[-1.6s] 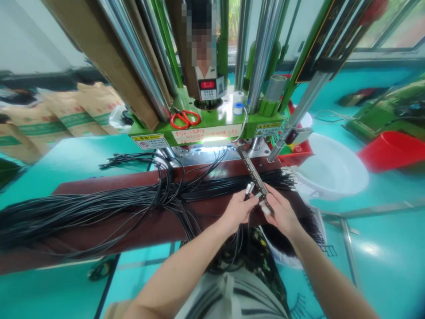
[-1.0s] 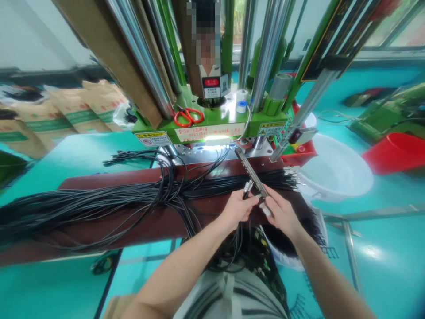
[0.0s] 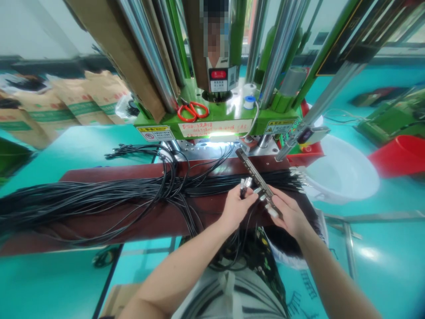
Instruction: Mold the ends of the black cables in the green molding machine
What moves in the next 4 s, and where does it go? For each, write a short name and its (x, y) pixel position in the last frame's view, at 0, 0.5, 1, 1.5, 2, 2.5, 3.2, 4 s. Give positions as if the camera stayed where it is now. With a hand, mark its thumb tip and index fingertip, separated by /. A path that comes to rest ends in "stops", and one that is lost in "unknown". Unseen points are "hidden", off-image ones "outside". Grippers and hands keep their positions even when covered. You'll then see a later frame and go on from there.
metal connector jig bar: (258, 179) (255, 179) (255, 181) (256, 182) (252, 187) (250, 188) (245, 192) (254, 166)
bunch of black cables: (242, 225) (242, 225) (243, 226) (242, 226) (240, 227) (239, 229) (235, 228) (251, 197)
left hand: (259, 193)/(250, 196) (248, 184)/(246, 189) (251, 185)/(247, 195) (231, 177)/(236, 183) (240, 181)/(239, 192) (229, 181)/(231, 191) (230, 183)/(224, 202) (209, 209)/(209, 209)
right hand: (271, 195)/(264, 185) (267, 196)/(262, 186) (268, 197)/(261, 187) (268, 198)/(261, 188) (266, 201)/(258, 190) (265, 201)/(257, 191) (261, 206)/(251, 193) (274, 173)/(269, 171)

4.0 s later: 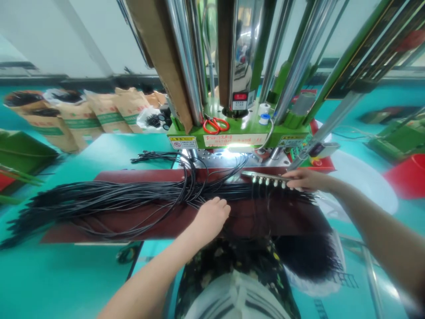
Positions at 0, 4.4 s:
metal connector jig bar: (267, 176) (260, 167)
bunch of black cables: (264, 206) (257, 190)
bunch of black cables: (227, 175) (241, 166)
left hand: (225, 214)/(224, 215) (244, 152)/(242, 157)
right hand: (287, 184)/(281, 182) (260, 127)/(260, 132)

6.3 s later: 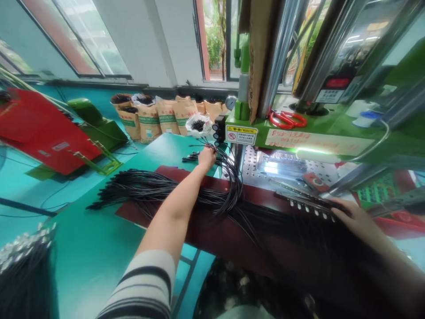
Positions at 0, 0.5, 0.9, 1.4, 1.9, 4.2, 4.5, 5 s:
metal connector jig bar: (311, 201) (308, 203) (311, 202) (315, 200) (316, 184) (290, 164) (293, 165) (291, 161)
bunch of black cables: (312, 232) (310, 233) (315, 235) (323, 239) (330, 225) (289, 189) stops
bunch of black cables: (229, 167) (221, 167) (236, 178) (237, 180) (237, 180) hidden hidden hidden
left hand: (217, 149)/(217, 149) (201, 155)/(200, 152) (249, 203)/(251, 199) (317, 244)/(302, 232) (343, 234)/(328, 231) (270, 167)/(270, 162) (273, 163)/(272, 161) (276, 165)/(275, 164)

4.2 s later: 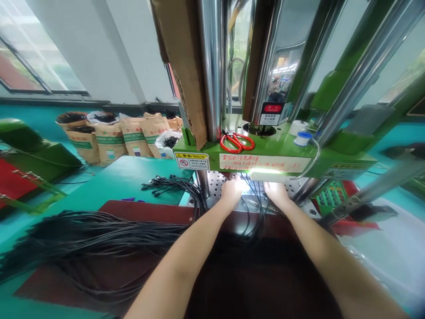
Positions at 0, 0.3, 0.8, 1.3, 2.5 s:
left hand: (236, 184)/(237, 179) (239, 180)/(239, 178) (242, 181)/(242, 180) (251, 182)/(249, 181) (254, 184)/(252, 175)
right hand: (267, 181)/(265, 181) (264, 179)/(264, 182) (261, 185)/(259, 184) (255, 181)/(253, 179) (255, 184)/(253, 180)

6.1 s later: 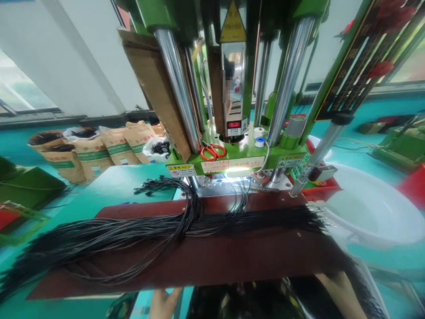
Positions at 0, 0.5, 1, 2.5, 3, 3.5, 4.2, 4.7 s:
bunch of black cables with metal plugs: hidden hidden hidden (273, 201) (294, 245) (287, 288) (294, 274) (296, 278)
left hand: (184, 278)/(175, 263) (182, 279)/(175, 269) (178, 288)/(170, 274) (263, 214)/(259, 215) (264, 255)/(261, 256) (295, 294)/(288, 302) (302, 256)/(298, 264) (315, 264)/(310, 270)
right hand: (315, 264)/(318, 256) (313, 265)/(315, 259) (312, 267)/(312, 253) (361, 267)/(360, 246) (324, 220)/(310, 208) (271, 276)/(253, 257) (336, 241)/(314, 219) (312, 239)/(294, 217)

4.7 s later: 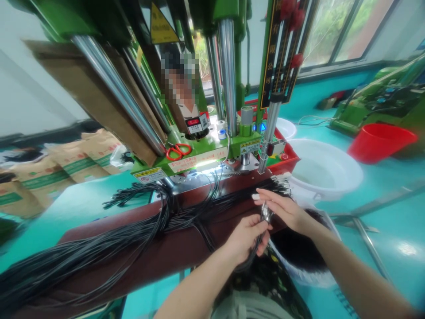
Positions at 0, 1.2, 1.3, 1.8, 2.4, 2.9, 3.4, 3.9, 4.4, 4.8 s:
metal connector jig bar: hidden hidden hidden hidden hidden hidden hidden hidden (241, 190) (250, 193)
bunch of black cables with metal plugs: (258, 236) (258, 229) (258, 234) (257, 236) (243, 216) (259, 240) (253, 235) (232, 229) (235, 231) (242, 233)
left hand: (270, 220)/(270, 227) (267, 221)/(265, 225) (267, 221)/(269, 231) (271, 233)/(263, 228) (254, 207)/(249, 206) (275, 223)/(274, 232) (262, 210)/(265, 223) (233, 204)/(235, 213) (243, 207)/(240, 213) (257, 210)/(251, 214)
right hand: (268, 202)/(256, 189) (275, 201)/(277, 205) (277, 200)/(278, 205) (286, 199)/(286, 202) (297, 228)/(297, 233) (259, 202)/(245, 199) (249, 214)/(234, 206) (242, 175)/(237, 173) (254, 204)/(256, 205) (260, 200)/(253, 199)

